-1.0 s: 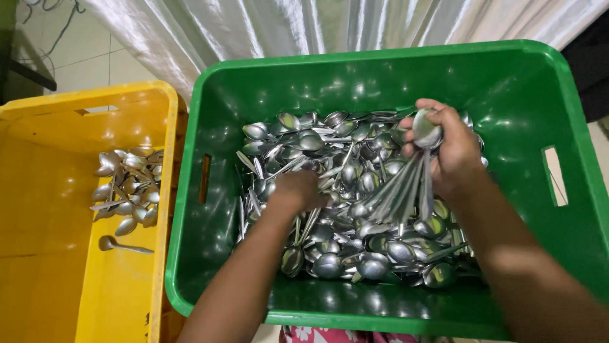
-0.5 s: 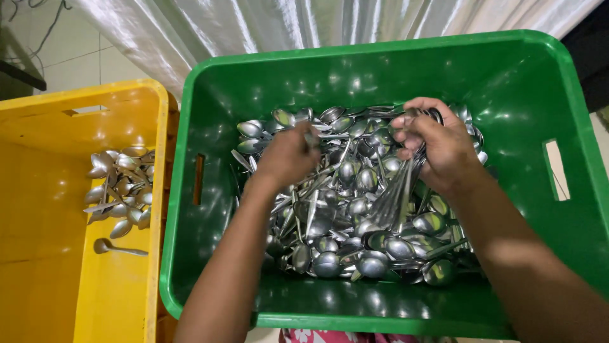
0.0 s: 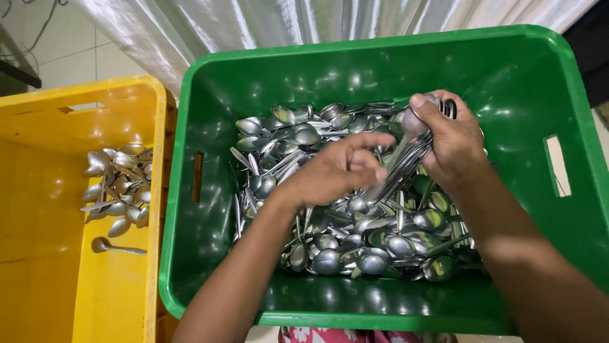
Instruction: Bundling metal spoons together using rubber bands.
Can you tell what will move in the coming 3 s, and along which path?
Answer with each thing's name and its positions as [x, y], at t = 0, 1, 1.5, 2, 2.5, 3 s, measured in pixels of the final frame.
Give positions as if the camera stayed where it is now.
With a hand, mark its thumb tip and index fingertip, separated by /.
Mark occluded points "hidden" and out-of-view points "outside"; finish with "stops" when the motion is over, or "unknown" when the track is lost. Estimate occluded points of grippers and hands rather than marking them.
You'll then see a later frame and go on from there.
bunch of metal spoons: [411, 148] [430, 152] [423, 156] [425, 156] [423, 160] [414, 164]
pair of metal spoons: hidden hidden [312, 207] [308, 215] [160, 159] hidden
left hand: [378, 175]/[388, 141] [314, 182]/[313, 177] [310, 195]/[306, 188] [313, 193]/[313, 183] [121, 148]/[116, 150] [38, 159]/outside
right hand: [416, 100]/[429, 96] [446, 97]/[445, 85] [436, 99]/[436, 88] [436, 100]/[437, 89] [432, 104]/[432, 92] [425, 110]/[426, 99]

